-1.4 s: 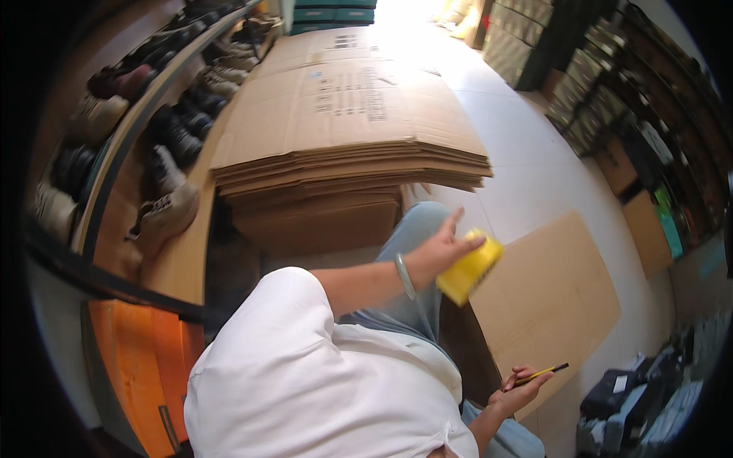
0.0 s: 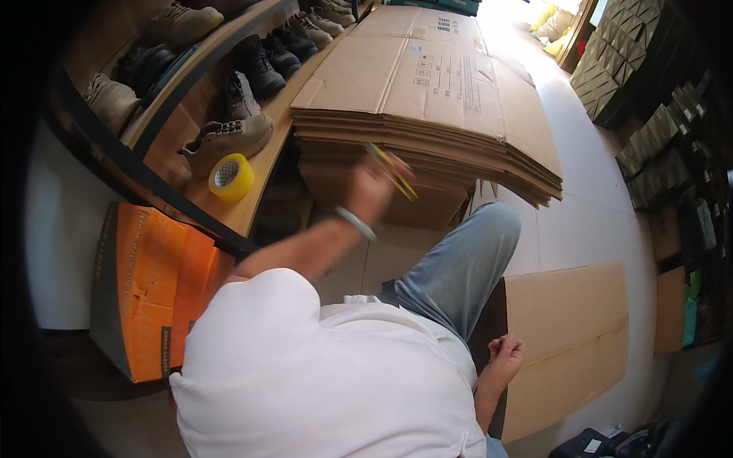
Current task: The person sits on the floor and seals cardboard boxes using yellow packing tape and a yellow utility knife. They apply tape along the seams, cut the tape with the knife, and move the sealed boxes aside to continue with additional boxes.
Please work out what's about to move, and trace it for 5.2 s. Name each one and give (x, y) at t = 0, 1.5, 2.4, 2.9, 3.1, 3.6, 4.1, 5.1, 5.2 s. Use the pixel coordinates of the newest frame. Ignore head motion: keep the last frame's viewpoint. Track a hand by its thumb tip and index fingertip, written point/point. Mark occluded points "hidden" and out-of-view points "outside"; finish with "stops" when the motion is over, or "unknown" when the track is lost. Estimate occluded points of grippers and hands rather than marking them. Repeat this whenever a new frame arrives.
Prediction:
taped cardboard box: (555, 343) (554, 346) (544, 326) (573, 361) (597, 385) hidden hidden hidden hidden
left hand: (393, 166)/(400, 174) (523, 274)/(511, 269) (504, 221)/(496, 217) (534, 222)/(523, 221) (566, 234)/(557, 238) (669, 338)/(661, 347) outside outside outside
right hand: (506, 336)/(506, 340) (489, 450)/(489, 440) (501, 410)/(493, 400) (554, 449)/(542, 439) outside unknown

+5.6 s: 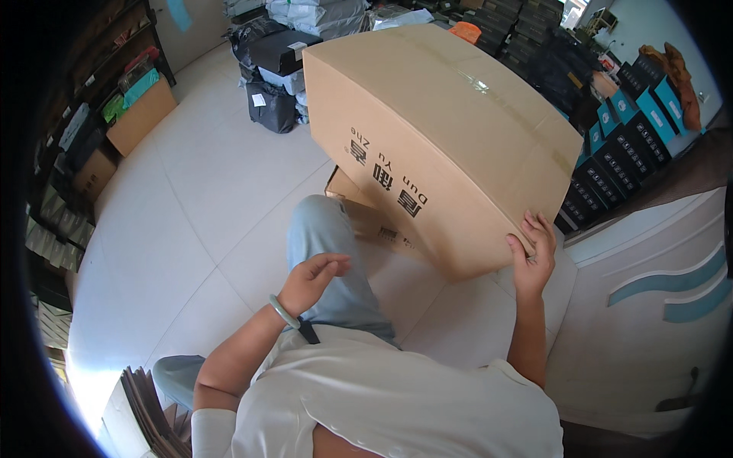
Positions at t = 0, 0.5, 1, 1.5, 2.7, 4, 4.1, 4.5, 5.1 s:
taped cardboard box: (441, 149) (460, 160) (447, 151) (446, 154) (472, 164) hidden hidden hidden hidden
left hand: (337, 266)/(347, 258) (340, 262)/(347, 249) (298, 161)/(286, 141) (333, 152)/(312, 130) (366, 170)/(341, 158) (229, 269)/(238, 262) (181, 326)/(176, 319) outside outside
right hand: (510, 236)/(525, 229) (565, 244)/(573, 235) (520, 254)/(521, 258) (526, 267)/(525, 273) (559, 260)/(552, 253) (309, 199)/(308, 187) (302, 214)/(306, 203) (242, 263)/(234, 255) (255, 265)/(247, 259)

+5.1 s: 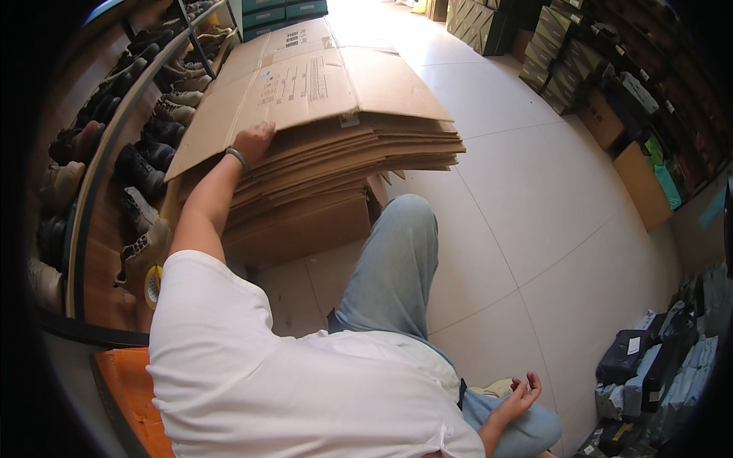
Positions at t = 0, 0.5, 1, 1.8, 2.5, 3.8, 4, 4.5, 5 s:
small folded cardboard sheet: (300, 94) (307, 47) (372, 150) (540, 205) (549, 342) (604, 321) (599, 313) (587, 303) (584, 336)
left hand: (270, 131)/(269, 127) (245, 51)/(246, 50) (342, 185)/(340, 184) (604, 209)/(602, 207) (508, 392)/(535, 387) (543, 322)/(538, 321) (525, 326)/(528, 326) (499, 331)/(514, 324) (498, 339)/(508, 345)
right hand: (527, 383)/(534, 374) (525, 381)/(532, 372) (534, 369)/(529, 358) (523, 381)/(525, 377) (523, 380)/(528, 373) (535, 378)/(533, 362) (525, 372)/(518, 355) (515, 371)/(502, 363) (551, 387)/(547, 380)

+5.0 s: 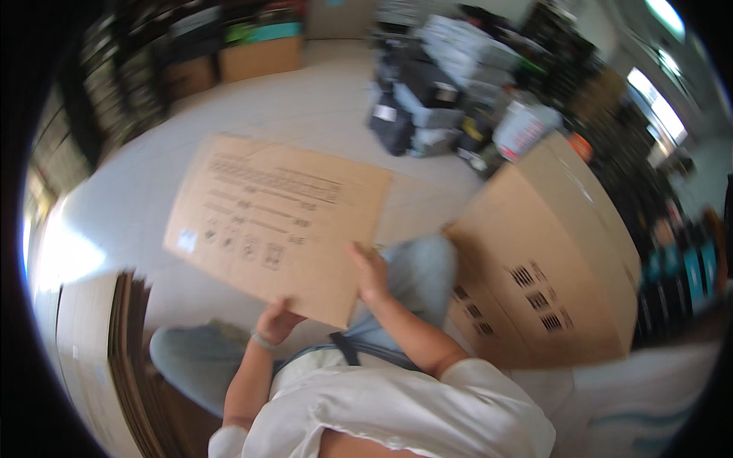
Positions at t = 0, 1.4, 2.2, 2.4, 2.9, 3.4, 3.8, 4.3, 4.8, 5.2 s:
small folded cardboard sheet: (278, 223) (194, 115) stops
large flattened cardboard box: (86, 355) (86, 355) (86, 355) (86, 355) (90, 404) hidden hidden (131, 410) (168, 277) (254, 236)
left hand: (285, 300)/(298, 285) (282, 303)/(285, 303) (180, 368)/(175, 360) (149, 430)/(140, 426) (143, 445)/(126, 441) (116, 434)/(109, 427) (206, 434)/(187, 423) (239, 442)/(221, 429) (192, 342)/(192, 323) (232, 303)/(216, 294)
right hand: (353, 245)/(350, 243) (254, 202)/(278, 191) (293, 250)/(286, 239) (285, 274)/(276, 267) (289, 271)/(279, 263) (295, 272)/(286, 264) (256, 268)/(257, 279) (246, 232)/(241, 238) (356, 238)/(352, 239) (309, 312)/(303, 314)

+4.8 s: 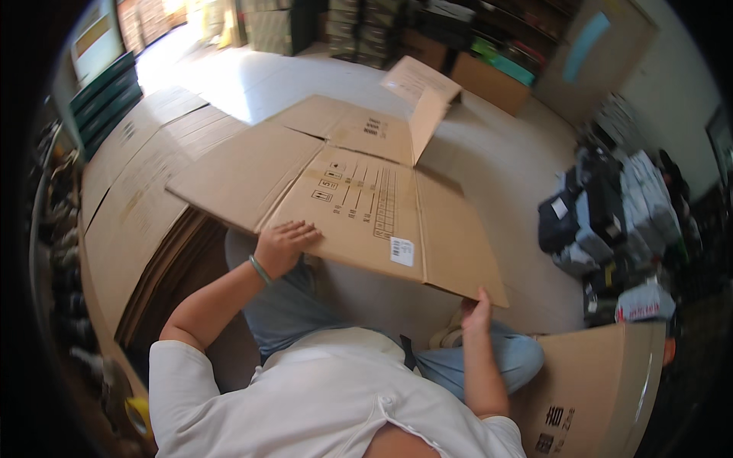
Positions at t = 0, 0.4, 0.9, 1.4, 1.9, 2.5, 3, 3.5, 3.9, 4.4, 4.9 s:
large flattened cardboard box: (355, 189) (422, 222) (422, 230) stops
left hand: (302, 243)/(319, 231) (344, 245)/(337, 227) (357, 283)/(357, 279) (372, 313)/(375, 307) (368, 299)/(370, 289) (367, 306)/(368, 298) (370, 307)/(371, 298) (367, 296)/(370, 285) (262, 291)/(266, 274) (142, 376)/(128, 384) (145, 391)/(138, 402)
right hand: (483, 286)/(477, 284) (396, 305)/(390, 302) (366, 310)/(363, 300) (390, 318)/(389, 309) (391, 316)/(390, 310) (390, 313)/(388, 308) (389, 319)/(388, 315) (379, 315)/(379, 314) (376, 313)/(375, 312) (382, 300)/(378, 300) (382, 308)/(379, 306)

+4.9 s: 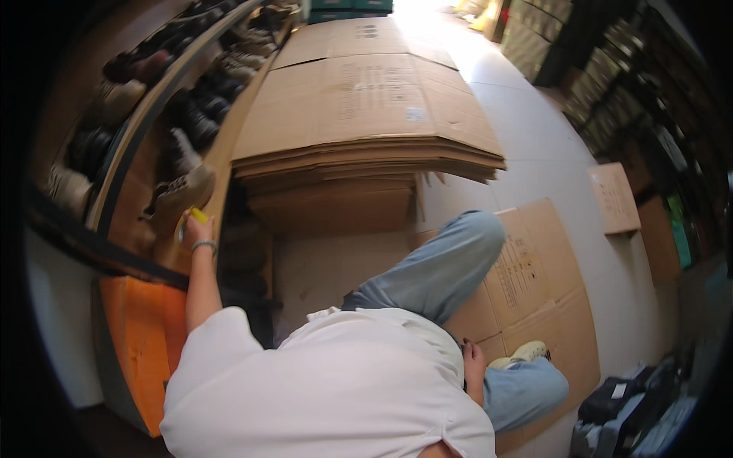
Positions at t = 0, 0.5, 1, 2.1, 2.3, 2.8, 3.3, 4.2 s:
yellow packing tape roll: (192, 223) (548, 270) (555, 319) (553, 338) (554, 331) (548, 340) (533, 339) (527, 354)
yellow utility knife: hidden (444, 188) (520, 276) (517, 309) (507, 318) (504, 338) (505, 340) (528, 298)
left hand: (216, 214)/(198, 214) (475, 217)/(465, 195) (534, 308)/(526, 284) (515, 359)/(532, 317) (503, 360)/(527, 323) (504, 371)/(527, 343) (503, 373)/(523, 345) (540, 318)/(543, 322)
right hand: (469, 344)/(466, 339) (497, 360)/(497, 353) (498, 375)/(499, 369) (534, 352)/(555, 348) (537, 349)/(551, 346) (531, 360)/(541, 364) (527, 362)/(533, 367) (554, 360)/(555, 364)

